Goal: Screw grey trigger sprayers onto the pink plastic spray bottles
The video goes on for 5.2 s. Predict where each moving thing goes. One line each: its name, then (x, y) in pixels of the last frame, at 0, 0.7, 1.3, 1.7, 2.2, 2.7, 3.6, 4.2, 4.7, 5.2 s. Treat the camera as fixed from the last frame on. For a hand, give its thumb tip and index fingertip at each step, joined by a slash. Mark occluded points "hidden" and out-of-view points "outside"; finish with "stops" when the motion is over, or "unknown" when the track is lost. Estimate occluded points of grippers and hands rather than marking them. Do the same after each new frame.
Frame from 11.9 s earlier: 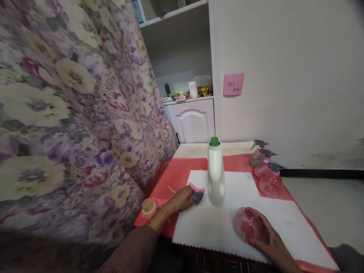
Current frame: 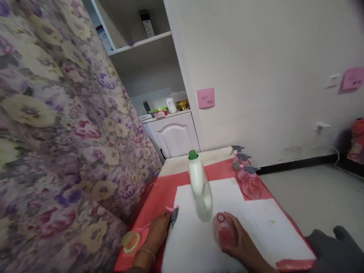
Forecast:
grey trigger sprayer: (173, 215) (140, 206) (184, 204) (199, 201) (220, 202) (217, 206) (214, 207) (217, 207) stops
left hand: (169, 219)/(173, 218) (159, 210)/(155, 203) (198, 213)/(190, 203) (209, 211)/(203, 199) (226, 212)/(224, 205) (224, 216)/(221, 207) (222, 217)/(219, 209) (223, 218)/(220, 209) stops
right hand: (227, 249)/(226, 215) (228, 248)/(226, 213) (227, 249)/(226, 212) (225, 249)/(226, 212) (225, 248)/(225, 211) (225, 249)/(225, 211) (225, 250)/(226, 211) (225, 250)/(224, 211) (225, 237)/(226, 207) (221, 219)/(215, 208)

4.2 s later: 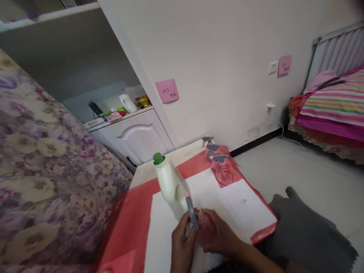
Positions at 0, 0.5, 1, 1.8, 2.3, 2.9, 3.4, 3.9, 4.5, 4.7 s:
pink plastic bottle: (206, 230) (207, 232) (203, 244) (204, 247) (201, 244) stops
left hand: (198, 223)/(196, 213) (198, 224)/(197, 214) (198, 226)/(196, 212) (199, 229)/(195, 212) (191, 212)/(192, 217) (194, 211)/(191, 220) (194, 214)/(192, 220) stops
right hand: (206, 253)/(202, 211) (204, 241)/(202, 207) (196, 225)/(189, 215) (197, 224)/(191, 221) (196, 225)/(193, 223) (195, 222)/(196, 220) (198, 228)/(193, 224) (194, 229)/(193, 226) (194, 225)/(198, 219) (194, 229)/(191, 223)

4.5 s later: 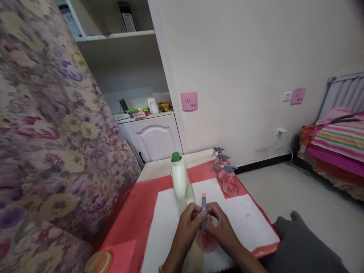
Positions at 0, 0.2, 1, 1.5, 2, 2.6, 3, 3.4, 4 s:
left hand: (207, 211)/(201, 216) (207, 211)/(202, 217) (207, 210)/(200, 217) (206, 210)/(199, 217) (207, 211)/(199, 218) (208, 211)/(201, 217) (207, 212)/(201, 218) (208, 213)/(201, 220) (197, 211)/(204, 214)
right hand: (202, 221)/(206, 216) (203, 222)/(200, 218) (203, 221)/(200, 218) (202, 220)/(203, 218) (202, 220)/(202, 216) (204, 223)/(204, 219) (203, 223)/(204, 220) (203, 224)/(203, 221) (211, 245)/(208, 217)

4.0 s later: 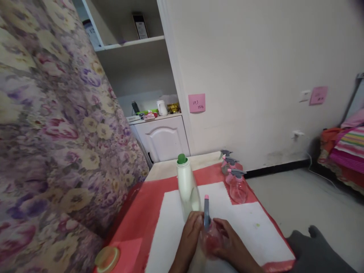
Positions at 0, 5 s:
pink plastic bottle: (213, 240) (149, 183)
grey trigger sprayer: (206, 213) (140, 172)
pink spray bottle with grey trigger: (238, 188) (250, 184)
right hand: (217, 252)/(214, 222) (245, 191)/(255, 179)

